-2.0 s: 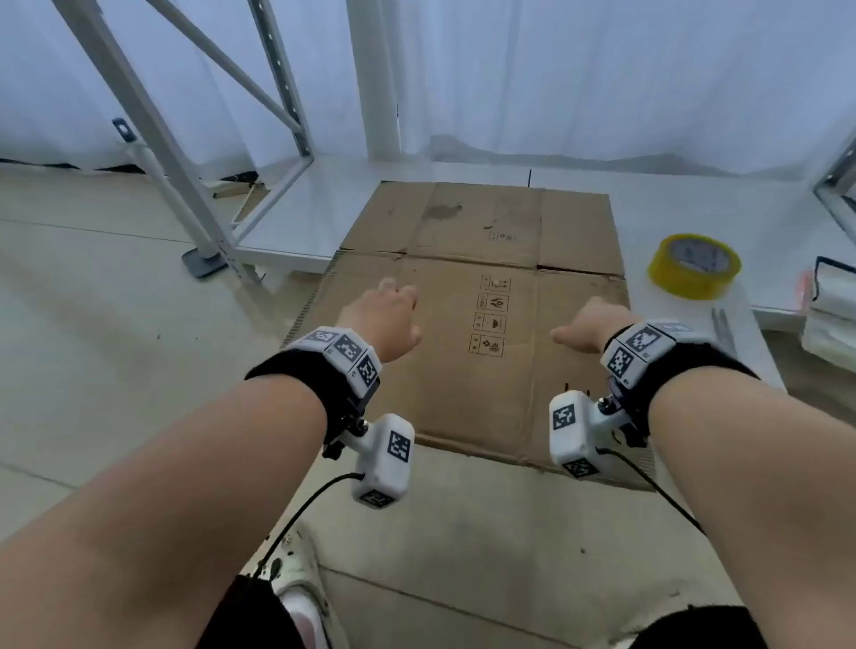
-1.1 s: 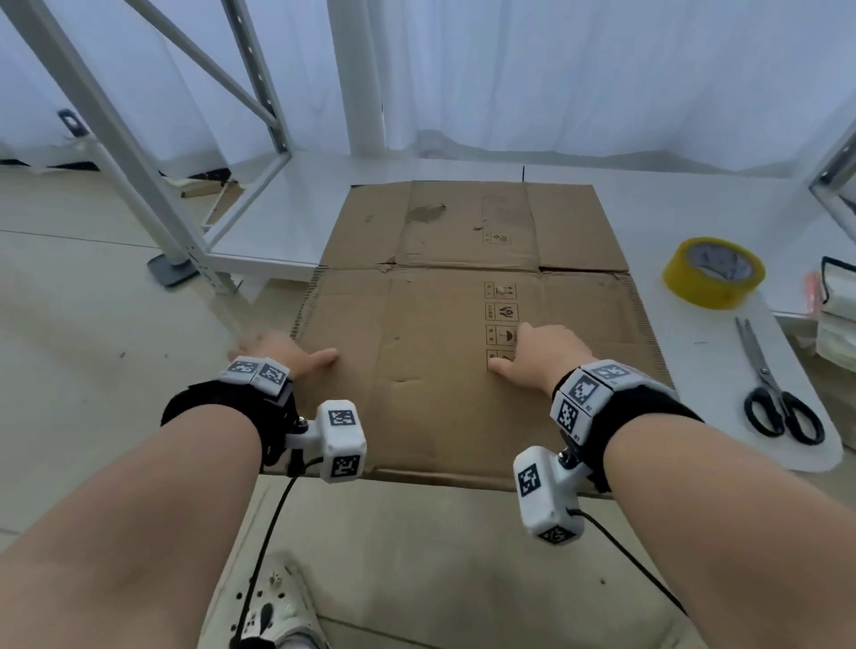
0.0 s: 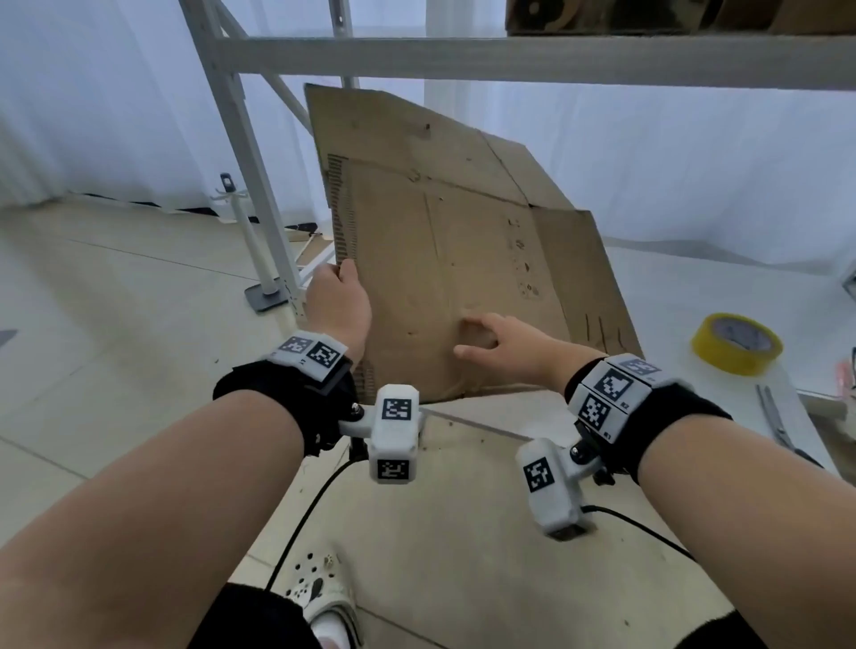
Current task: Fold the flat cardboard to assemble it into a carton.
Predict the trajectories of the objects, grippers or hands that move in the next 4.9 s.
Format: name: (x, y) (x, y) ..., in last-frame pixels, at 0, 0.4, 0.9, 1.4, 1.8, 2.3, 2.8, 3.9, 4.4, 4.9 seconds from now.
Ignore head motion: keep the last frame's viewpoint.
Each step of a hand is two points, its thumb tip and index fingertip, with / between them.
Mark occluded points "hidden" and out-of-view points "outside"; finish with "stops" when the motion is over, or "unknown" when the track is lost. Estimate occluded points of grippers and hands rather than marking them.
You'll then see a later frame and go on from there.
brown cardboard carton: (461, 254) (495, 308) (492, 311) (495, 323) (487, 324) (486, 324) (493, 325) (543, 288) (524, 223) (585, 272)
left hand: (340, 258)/(351, 278) (461, 334)/(461, 334) (478, 357)/(462, 325) (462, 405)/(463, 363) (431, 391)/(428, 363) (430, 378)/(422, 367) (405, 333)/(423, 329) outside outside (387, 115)/(386, 126)
right hand: (452, 348)/(464, 317) (462, 376)/(484, 338) (597, 376)/(549, 356) (503, 406)/(510, 372) (489, 414)/(504, 372) (489, 412)/(503, 374) (494, 420)/(502, 362) (789, 24)/(796, 27) outside (847, 11)/(837, 11)

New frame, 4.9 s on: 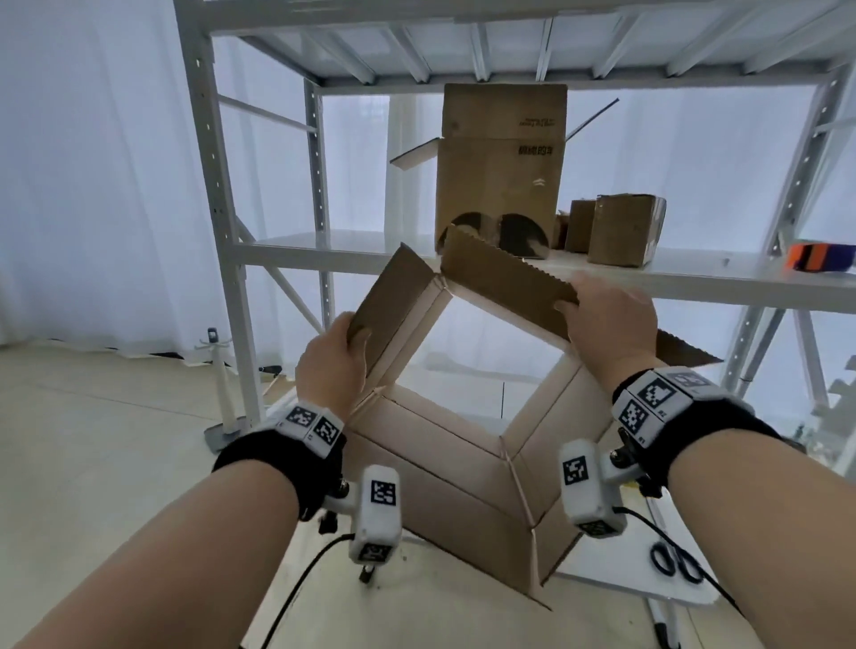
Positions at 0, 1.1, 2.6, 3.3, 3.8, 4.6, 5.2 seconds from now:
brown cardboard carton: (475, 408) (457, 422) (460, 431) (464, 421) (448, 420) (447, 422) (441, 431)
left hand: (363, 324)/(361, 326) (412, 358)/(363, 319) (422, 325)/(374, 291) (402, 343)/(380, 346) (383, 344)/(360, 351) (376, 355)/(353, 354) (382, 345)/(333, 330)
right hand: (565, 294)/(564, 291) (541, 315)/(563, 320) (549, 349)/(558, 354) (547, 371)/(571, 361) (515, 391)/(543, 368) (509, 377)/(540, 365) (526, 361)/(530, 368)

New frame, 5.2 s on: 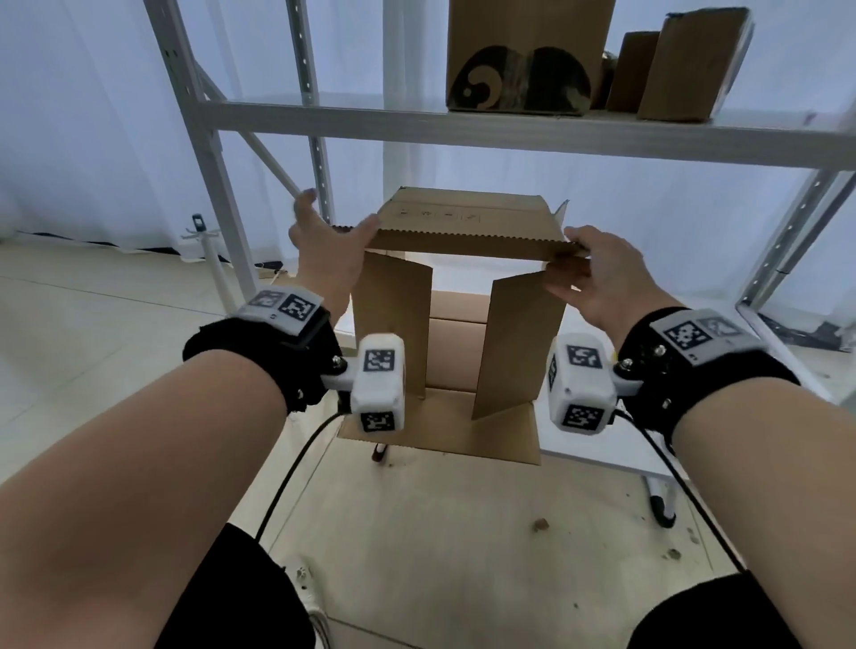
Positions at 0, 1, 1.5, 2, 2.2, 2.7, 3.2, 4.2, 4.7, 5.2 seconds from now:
brown cardboard carton: (455, 314) (454, 301) (447, 296) (439, 298) (441, 301) (456, 302) (456, 302) (459, 296) (454, 297) (455, 302)
left hand: (384, 211)/(322, 195) (429, 315)/(409, 233) (413, 322)/(406, 231) (456, 337)/(455, 260) (448, 315)/(472, 265) (471, 319)/(493, 279) (463, 321)/(480, 283) (425, 304)/(421, 251) (407, 332)/(383, 278) (393, 397)/(359, 383)
right hand: (560, 230)/(565, 241) (502, 313)/(512, 227) (476, 319)/(495, 237) (487, 308)/(509, 250) (518, 281)/(532, 260) (475, 384)/(476, 352) (497, 317)/(495, 273) (484, 306)/(501, 255) (487, 314)/(482, 254) (495, 320)/(481, 260)

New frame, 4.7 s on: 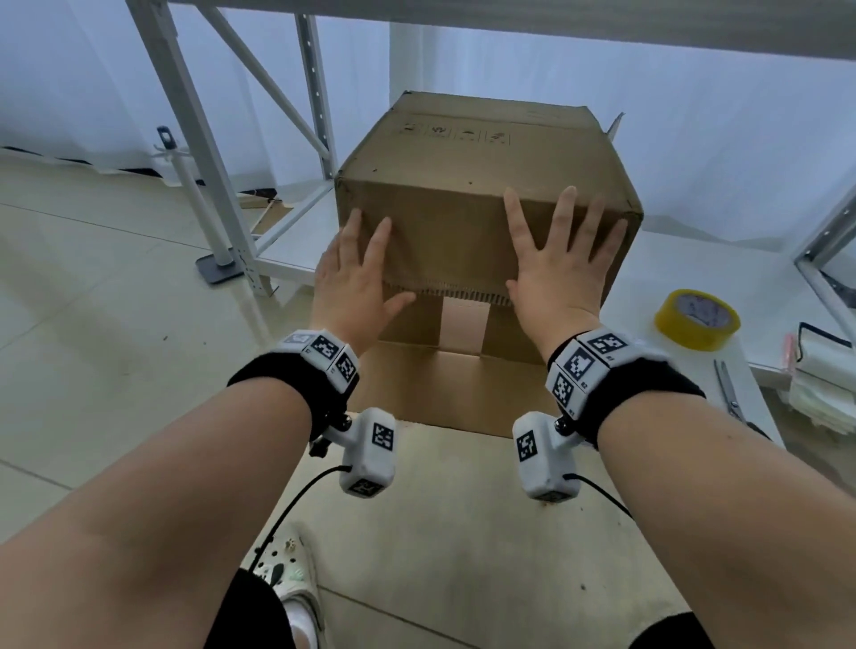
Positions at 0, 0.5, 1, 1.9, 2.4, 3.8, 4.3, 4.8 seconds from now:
brown cardboard carton: (475, 248) (474, 253) (478, 230) (476, 226) (484, 224) (496, 215) (497, 214) (484, 217)
left hand: (410, 291)/(381, 217) (393, 366)/(353, 345) (381, 323)/(336, 319) (369, 252)/(353, 263) (369, 254)/(354, 260) (410, 262)/(380, 244) (405, 284)/(368, 237) (400, 247)/(353, 215)
right hand: (516, 271)/(517, 188) (525, 279)/(515, 197) (531, 280)/(517, 198) (513, 257)/(538, 184) (547, 234)/(594, 180) (585, 258)/(593, 267) (581, 259)/(590, 266) (587, 239)/(603, 236)

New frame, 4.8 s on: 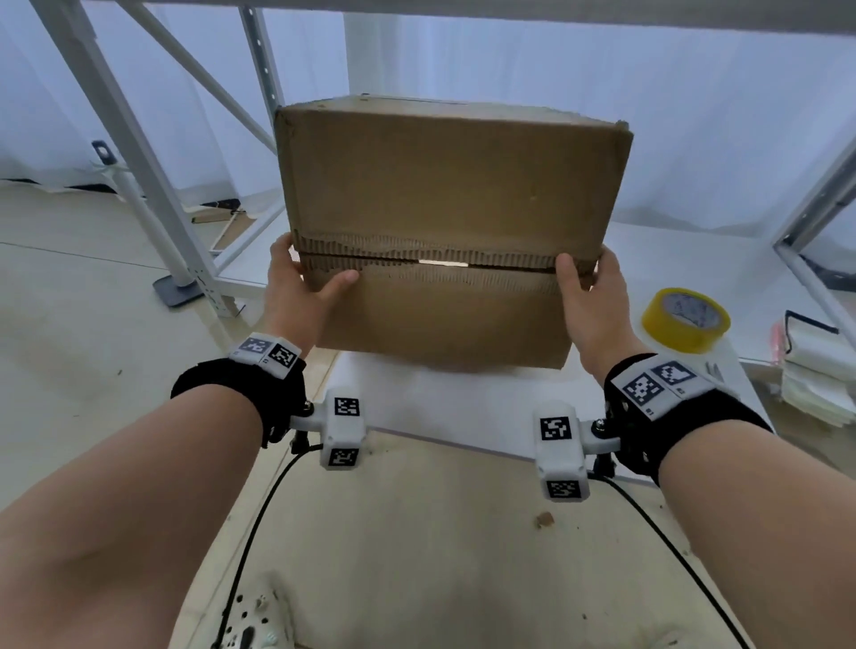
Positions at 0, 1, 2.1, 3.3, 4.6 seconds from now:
brown cardboard carton: (448, 230) (501, 255) (490, 264) (507, 290) (500, 259)
left hand: (357, 270)/(302, 235) (271, 20)/outside (314, 71)/(324, 63) (258, 120)/(261, 156) (297, 350)/(333, 369)
right hand: (563, 249)/(580, 243) (777, 84)/(760, 108) (660, 67)/(675, 24) (615, 118)/(620, 130) (682, 360)/(631, 382)

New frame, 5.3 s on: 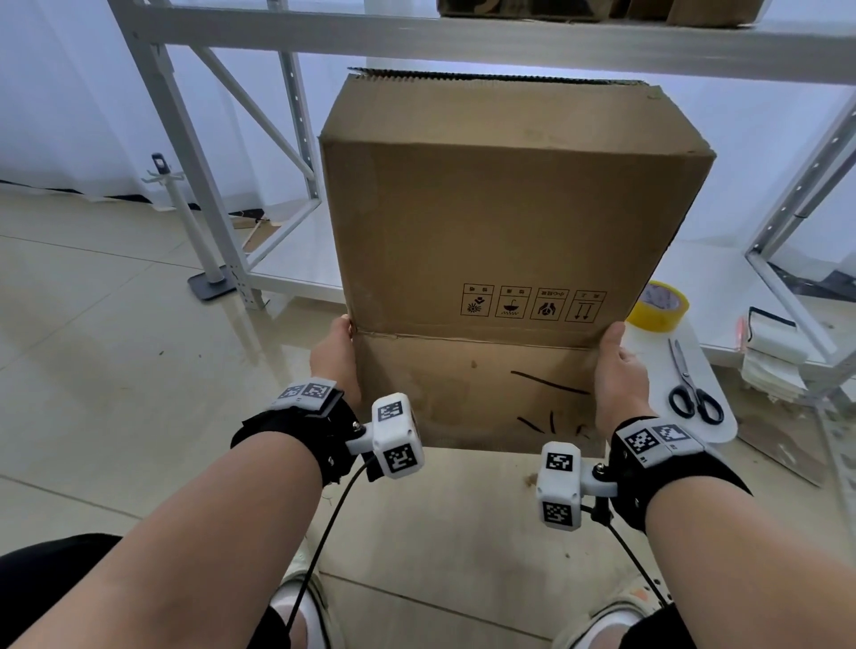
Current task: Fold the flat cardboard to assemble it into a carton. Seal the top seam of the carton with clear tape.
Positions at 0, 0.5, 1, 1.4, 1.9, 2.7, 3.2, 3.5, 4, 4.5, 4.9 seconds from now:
brown cardboard carton: (498, 254) (486, 259) (460, 300) (460, 300) (457, 311) (454, 321) (451, 311) (447, 308) (449, 296) (413, 282) (413, 282)
left hand: (354, 315)/(361, 329) (316, 261)/(351, 280) (369, 203)/(327, 226) (385, 192)/(351, 165) (422, 204)/(393, 175) (402, 220)/(353, 207) (410, 214)/(367, 203) (414, 210)/(369, 200) (547, 226)/(525, 193) (624, 310)/(632, 300) (619, 304)/(630, 300)
right hand: (621, 322)/(588, 349) (588, 336)/(582, 341) (606, 286)/(589, 307) (563, 184)/(599, 162) (519, 210)/(544, 202) (516, 231)/(539, 217) (527, 218)/(536, 206) (519, 211)/(522, 220) (605, 253)/(614, 236) (675, 331)/(676, 310) (657, 312)/(655, 304)

